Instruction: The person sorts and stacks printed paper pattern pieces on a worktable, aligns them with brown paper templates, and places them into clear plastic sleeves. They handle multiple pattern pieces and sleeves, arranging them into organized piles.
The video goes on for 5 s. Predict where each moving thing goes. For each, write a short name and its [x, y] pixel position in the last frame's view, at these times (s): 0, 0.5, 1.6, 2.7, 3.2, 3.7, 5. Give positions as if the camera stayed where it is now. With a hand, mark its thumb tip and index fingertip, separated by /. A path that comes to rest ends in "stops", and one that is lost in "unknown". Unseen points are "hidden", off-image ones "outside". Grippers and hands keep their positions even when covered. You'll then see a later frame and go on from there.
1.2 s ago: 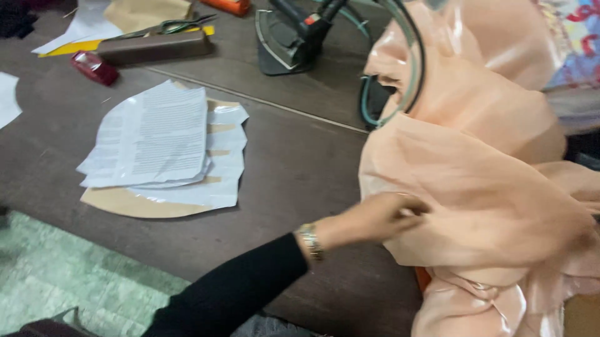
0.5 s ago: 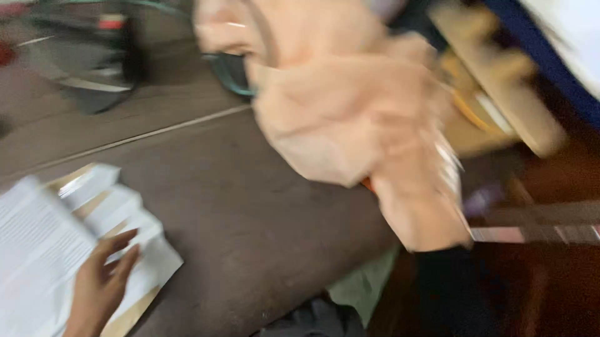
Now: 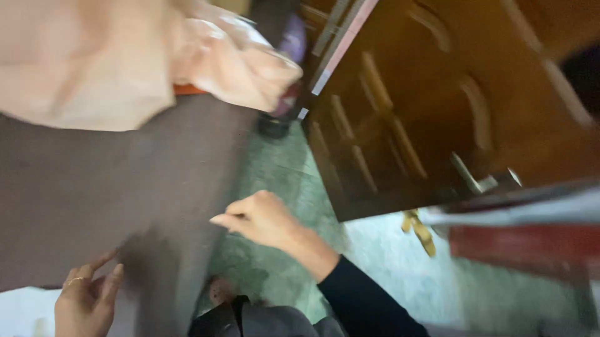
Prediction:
stack of printed pattern pieces and brown templates: [26, 314] [26, 314] outside outside outside outside outside
left hand: [116, 271]/[112, 254] outside/[150, 331] outside outside outside outside outside
right hand: [214, 222]/[235, 231] outside/[282, 336] [24, 317]/[34, 285] outside outside outside outside

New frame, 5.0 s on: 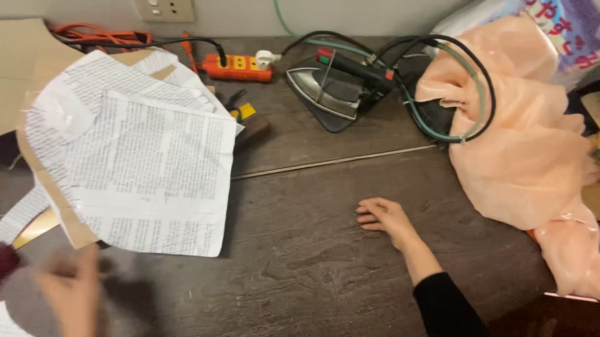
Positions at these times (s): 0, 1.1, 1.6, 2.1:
peach satin fabric: [520, 150] [550, 155] [557, 147] [535, 182]
right hand: [363, 200]/[357, 203] [538, 173]/[581, 162] [552, 141]/[546, 147] [497, 213]/[496, 208]

